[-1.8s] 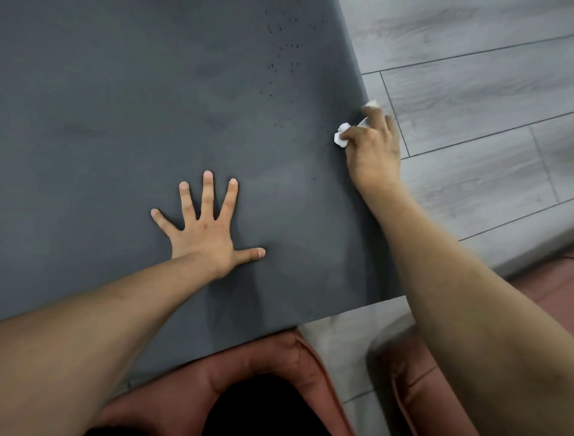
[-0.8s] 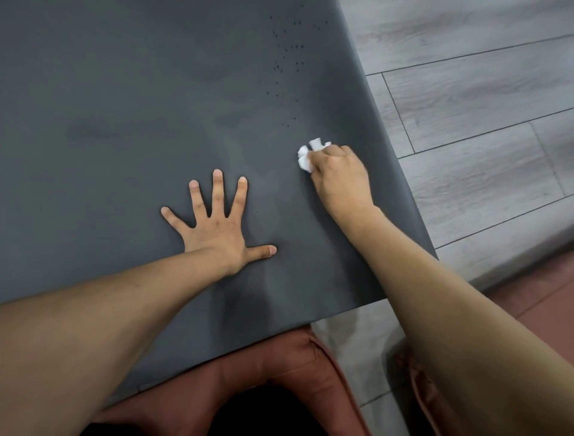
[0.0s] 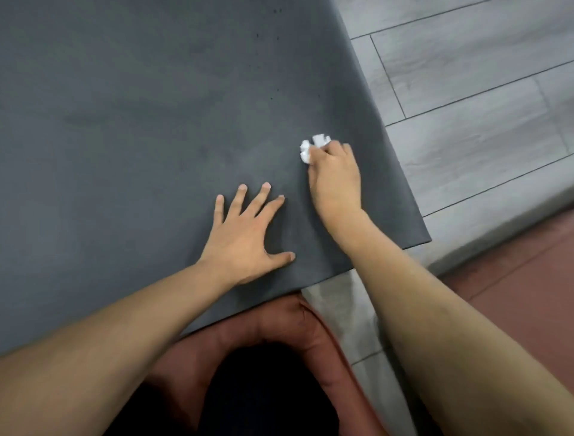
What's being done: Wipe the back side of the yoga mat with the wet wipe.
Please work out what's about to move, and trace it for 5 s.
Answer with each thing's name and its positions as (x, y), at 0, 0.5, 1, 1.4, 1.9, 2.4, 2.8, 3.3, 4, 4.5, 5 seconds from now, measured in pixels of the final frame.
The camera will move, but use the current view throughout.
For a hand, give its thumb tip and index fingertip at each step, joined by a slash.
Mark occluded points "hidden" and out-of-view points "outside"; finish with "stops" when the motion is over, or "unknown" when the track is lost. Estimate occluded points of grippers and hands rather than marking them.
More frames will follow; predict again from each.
crumpled white wet wipe: (314, 147) (364, 150) (366, 146) (244, 185) (277, 190) (266, 215) (360, 186) (375, 196) (402, 168) (366, 106) (293, 239)
left hand: (293, 248)/(280, 189) (278, 267)/(234, 197) (280, 263)/(237, 189) (279, 265)/(236, 192) (281, 266)/(238, 191) (281, 268)/(239, 191) (282, 269)/(240, 191) (283, 269)/(240, 190) (317, 240)/(300, 160) (317, 243)/(299, 161) (250, 240)/(278, 163)
right hand: (319, 163)/(313, 155) (369, 164)/(364, 156) (372, 156)/(367, 149) (251, 196)/(245, 196) (287, 206)/(279, 206) (279, 235)/(272, 229) (359, 200)/(355, 192) (379, 209)/(381, 199) (409, 179)/(404, 174) (377, 117)/(368, 113) (305, 248)/(303, 242)

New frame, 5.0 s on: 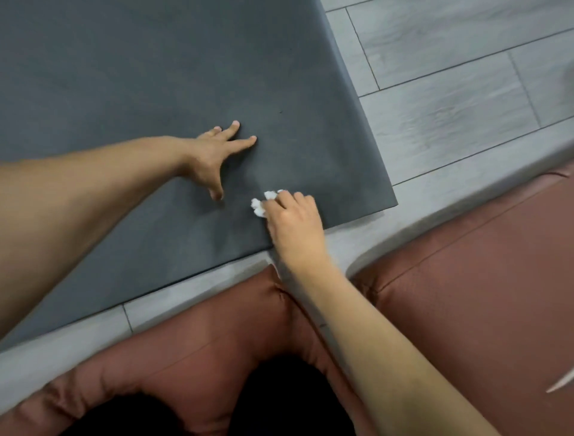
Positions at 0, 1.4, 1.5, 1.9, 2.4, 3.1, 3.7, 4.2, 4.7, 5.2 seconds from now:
crumpled white wet wipe: (265, 202) outside outside outside outside outside outside outside outside outside
left hand: (222, 203)/(251, 131) (78, 7)/outside (80, 10)/outside (81, 15)/outside (81, 15)/outside (26, 68)/(1, 38) (35, 79)/(11, 46) (35, 77)/(8, 42) (34, 74)/(5, 38) (32, 72)/(6, 37)
right hand: (276, 210)/(274, 206) outside outside outside outside outside outside outside outside outside

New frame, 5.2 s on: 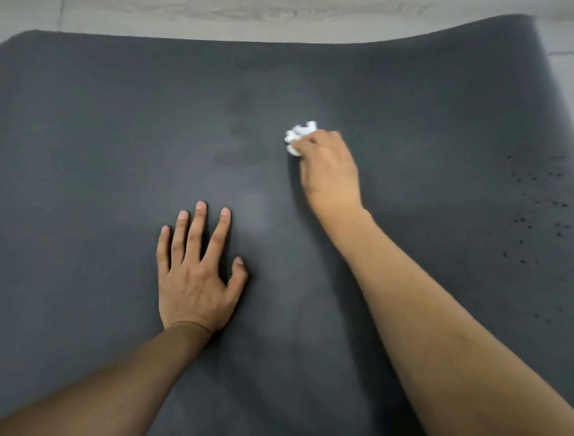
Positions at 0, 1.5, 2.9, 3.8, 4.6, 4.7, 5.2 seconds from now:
crumpled white wet wipe: (300, 137) (418, 160) (413, 200) (431, 231) (242, 254) (312, 248) (222, 295)
left hand: (233, 257)/(220, 212) (295, 357)/(252, 293) (292, 353)/(252, 293) (275, 360)/(263, 348) outside/(235, 381) stops
right hand: (307, 150)/(297, 142) (421, 176)/(415, 167) (420, 218)/(409, 206) (438, 254)/(429, 240) (261, 279)/(245, 269) (328, 269)/(314, 260) (235, 315)/(228, 311)

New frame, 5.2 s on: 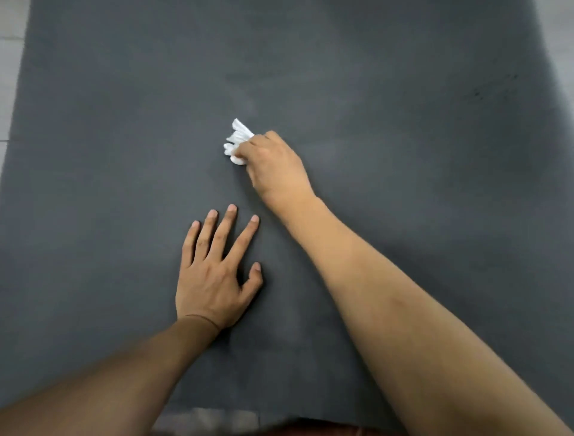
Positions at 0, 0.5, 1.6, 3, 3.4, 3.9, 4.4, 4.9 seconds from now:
crumpled white wet wipe: (238, 142) (261, 164) (285, 211) (299, 299) (213, 345) (251, 350) (242, 223) (245, 35)
left hand: (252, 261)/(248, 218) (254, 261)/(249, 218) (240, 254)/(223, 217) (208, 341)/(195, 266) (208, 337)/(197, 265) (210, 337)/(196, 263) (164, 224)/(166, 201) (172, 127)/(153, 91)
right hand: (248, 160)/(242, 162) (273, 187)/(262, 178) (292, 232)/(280, 222) (307, 313)/(299, 307) (206, 364)/(207, 354) (259, 359)/(258, 342) (251, 242)/(241, 232) (250, 51)/(241, 38)

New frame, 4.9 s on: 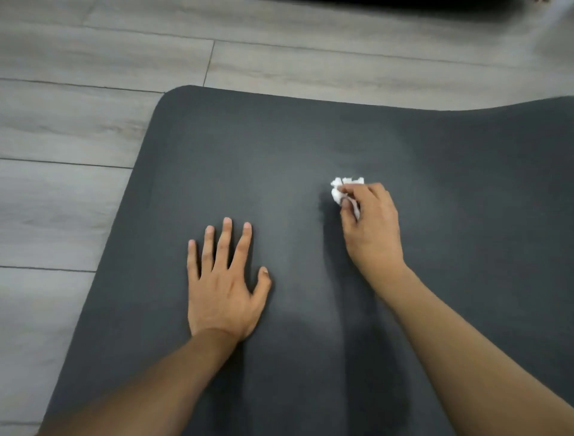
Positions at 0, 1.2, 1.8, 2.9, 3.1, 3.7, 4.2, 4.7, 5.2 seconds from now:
crumpled white wet wipe: (346, 191) (286, 114) (288, 127) (395, 173) (250, 171) (409, 197) (413, 190) (211, 203) (256, 222)
left hand: (260, 270)/(244, 229) (258, 270)/(243, 227) (258, 270)/(243, 228) (256, 268)/(241, 225) (256, 268)/(240, 229) (248, 269)/(244, 247) (202, 423)/(196, 364) (197, 424)/(194, 361) (197, 424)/(194, 364)
right hand: (349, 205)/(342, 192) (294, 128)/(284, 123) (294, 140)/(282, 134) (397, 187)/(383, 185) (258, 188)/(249, 184) (407, 209)/(410, 203) (411, 206)/(406, 198) (219, 222)/(213, 215) (260, 240)/(254, 229)

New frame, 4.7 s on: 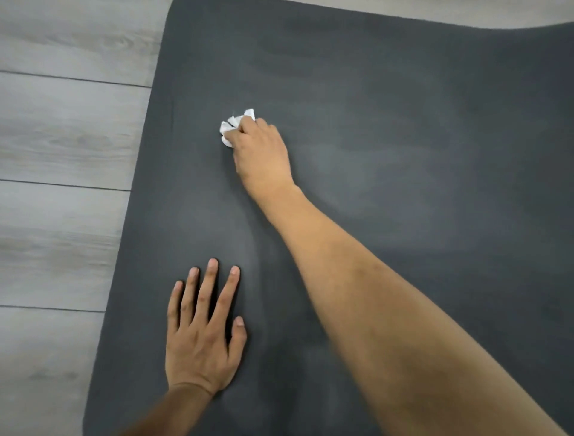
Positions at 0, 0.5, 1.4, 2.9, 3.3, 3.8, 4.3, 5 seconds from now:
crumpled white wet wipe: (236, 126) (281, 148) (301, 179) (412, 233) (411, 235) (246, 296) (245, 277) (394, 241)
left hand: (235, 317)/(228, 271) (235, 316)/(229, 272) (235, 316)/(227, 271) (237, 315)/(230, 271) (278, 387)/(246, 326) outside/(230, 356) outside/(226, 356) outside/(228, 355)
right hand: (245, 146)/(237, 140) (286, 165)/(278, 155) (304, 191)/(296, 179) (417, 253)/(409, 231) (416, 253)/(410, 241) (262, 320)/(249, 313) (266, 291)/(251, 286) (396, 264)/(384, 248)

